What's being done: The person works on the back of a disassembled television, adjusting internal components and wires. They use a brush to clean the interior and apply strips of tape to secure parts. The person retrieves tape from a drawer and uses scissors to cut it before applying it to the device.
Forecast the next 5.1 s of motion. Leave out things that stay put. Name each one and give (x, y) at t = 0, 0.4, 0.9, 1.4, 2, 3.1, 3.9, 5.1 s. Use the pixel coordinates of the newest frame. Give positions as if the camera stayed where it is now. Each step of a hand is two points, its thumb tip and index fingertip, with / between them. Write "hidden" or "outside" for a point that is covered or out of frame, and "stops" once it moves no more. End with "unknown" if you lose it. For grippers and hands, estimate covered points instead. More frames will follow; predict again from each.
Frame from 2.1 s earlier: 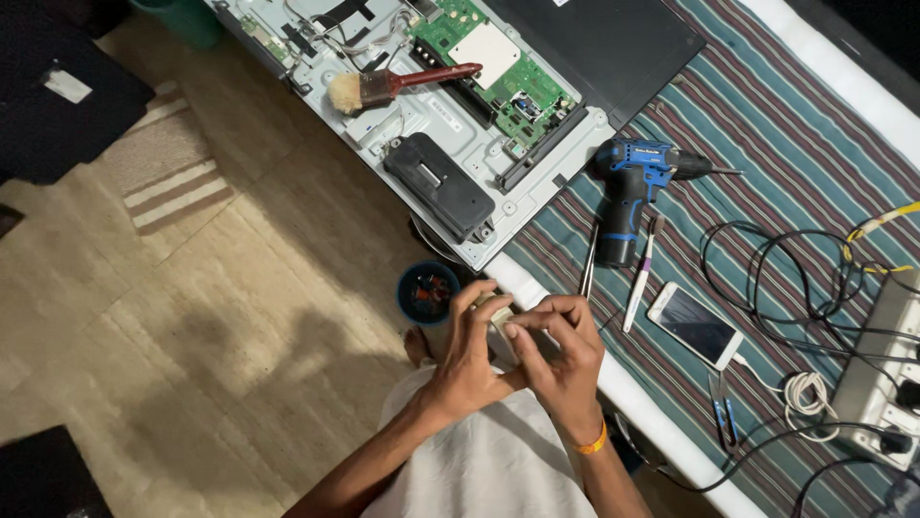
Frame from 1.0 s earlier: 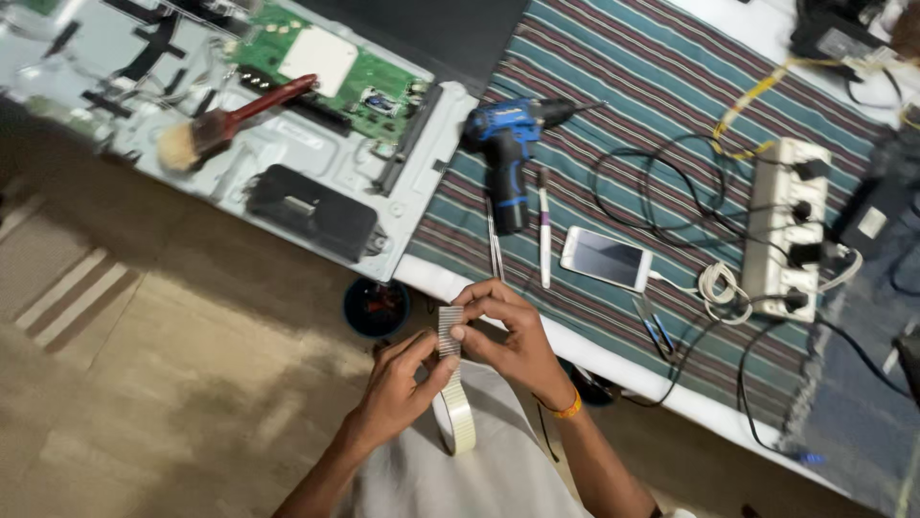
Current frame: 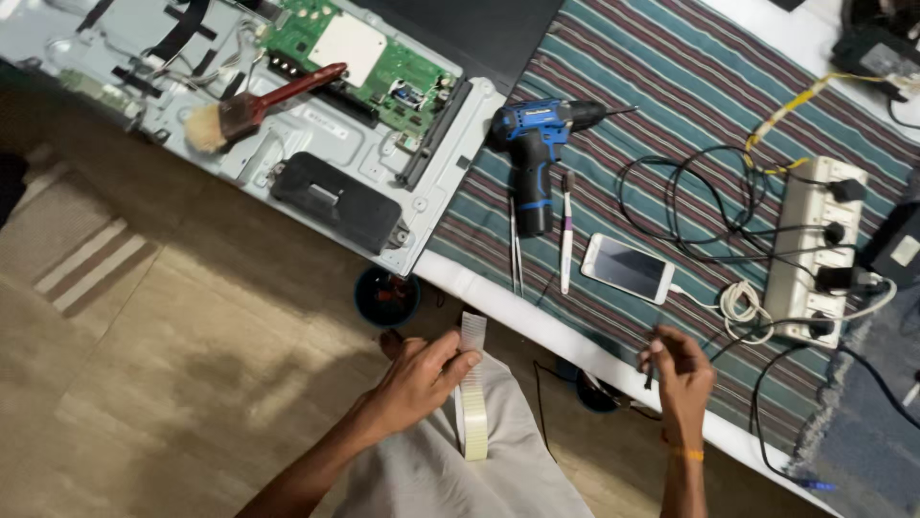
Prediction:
roll of filament tape: (471, 423) (470, 429) (474, 429) (424, 352) (354, 195) (326, 180) stops
blue-handled snips: (654, 363) (529, 392) (513, 379) (450, 347) (357, 187) (329, 187) stops
cut strip of tape: hidden hidden hidden (324, 301) (144, 257) (180, 37) (187, 33) (193, 37)
left hand: (478, 358)/(457, 364) (473, 364)/(452, 372) (480, 366)/(463, 371) (336, 305)/(341, 295) (148, 266)/(171, 261) outside (168, 4)/(204, 5) (202, 32)/(214, 10)
right hand: (651, 342)/(655, 329) (525, 411)/(507, 382) (508, 403)/(499, 393) (432, 377)/(452, 364) (368, 182)/(379, 171) (182, 45)/(185, 53) (197, 37)/(195, 45) (187, 47)/(207, 61)

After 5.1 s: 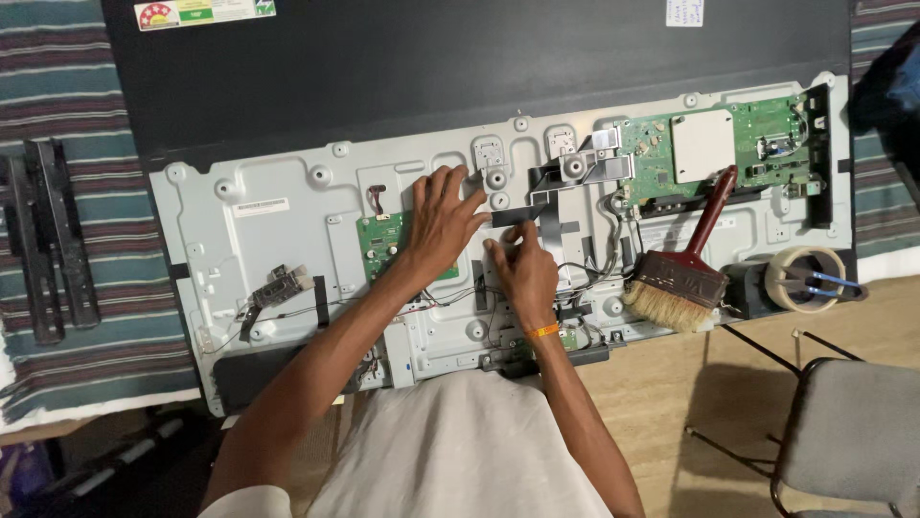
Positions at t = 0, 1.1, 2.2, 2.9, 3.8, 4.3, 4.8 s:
roll of filament tape: (805, 279) (805, 279) (777, 272) (747, 273) (722, 287) (694, 287) (670, 327)
blue-handled snips: (824, 285) (824, 285) (806, 307) (753, 325) (732, 341) (707, 340) (704, 351)
left hand: (488, 219)/(483, 192) (484, 253)/(477, 205) (684, 324)/(682, 291) (755, 313)/(745, 286) (689, 308)/(678, 298) (662, 305)/(660, 292) (665, 343)/(659, 337)
right hand: (490, 242)/(511, 240) (694, 283)/(698, 277) (775, 311)/(803, 285) (726, 312)/(732, 301) (704, 329)/(722, 313) (699, 338)/(695, 315) (668, 353)/(680, 316)

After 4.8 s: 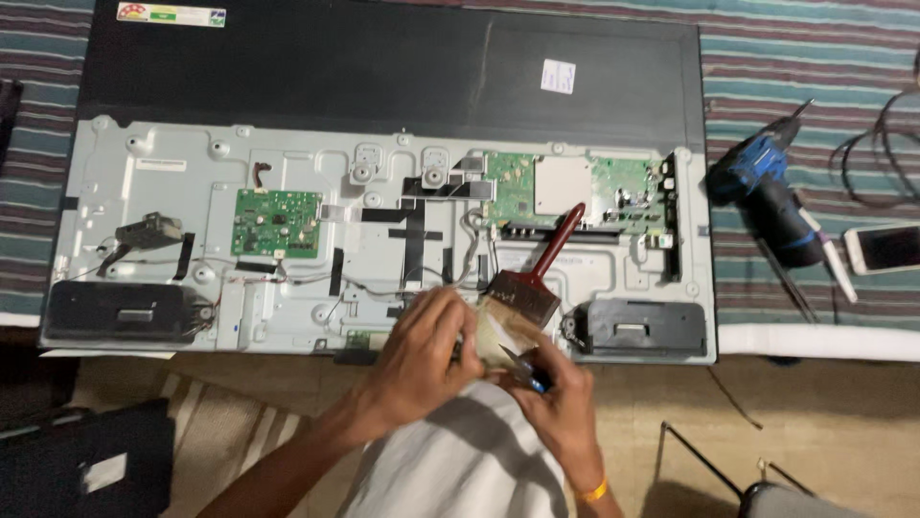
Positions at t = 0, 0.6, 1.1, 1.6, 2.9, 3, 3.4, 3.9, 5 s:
roll of filament tape: (492, 334) (491, 369) (492, 348) (498, 358) (462, 418) (462, 420) (463, 423) (461, 420) (468, 404)
blue-handled snips: (529, 371) (531, 370) (530, 369) (561, 323) (523, 336) (521, 336) (524, 389) (533, 416) (509, 400)
left hand: (468, 337)/(462, 330) (489, 342)/(487, 309) (508, 376)/(495, 298) (477, 361)/(479, 289) (476, 375)/(472, 370) (476, 377)/(469, 372) (470, 376)/(459, 372) (464, 372)/(446, 375) (437, 325)/(446, 328)
right hand: (500, 371)/(511, 330) (495, 364)/(498, 350) (513, 327)/(523, 332) (527, 319)/(532, 311) (485, 343)/(488, 334) (486, 345)/(489, 340) (491, 385)/(530, 304) (517, 448)/(500, 391) (478, 419)/(491, 387)

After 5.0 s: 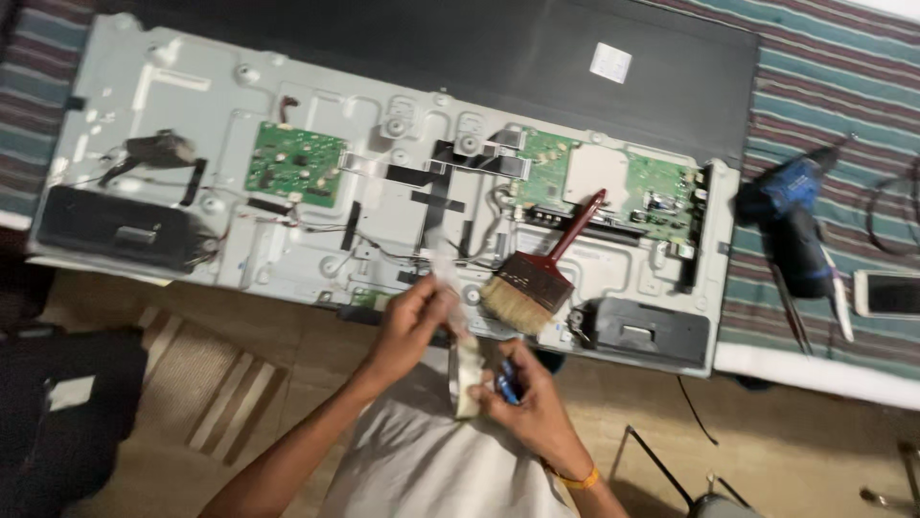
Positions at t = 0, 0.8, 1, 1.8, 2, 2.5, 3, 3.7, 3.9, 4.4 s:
roll of filament tape: (466, 378) (643, 324) stops
blue-handled snips: (507, 381) (638, 322) stops
cut strip of tape: (447, 285) (480, 288) (484, 268) (433, 188) (433, 182) (444, 183) (451, 179) stops
left hand: (447, 296)/(454, 301) (477, 285)/(475, 298) (473, 267)/(479, 282) (443, 159)/(463, 133) (428, 178)/(429, 170) (435, 154)/(431, 149) (441, 152)/(438, 147) (438, 145)/(449, 114) (439, 173)/(450, 139) (446, 230)/(453, 187)
right hand: (474, 395)/(491, 366) (617, 310)/(637, 294) (506, 297)/(513, 275) (450, 205)/(448, 205) (453, 205)/(451, 205) (454, 208)/(488, 195) (463, 204)/(495, 201) (462, 202)/(487, 196) stops

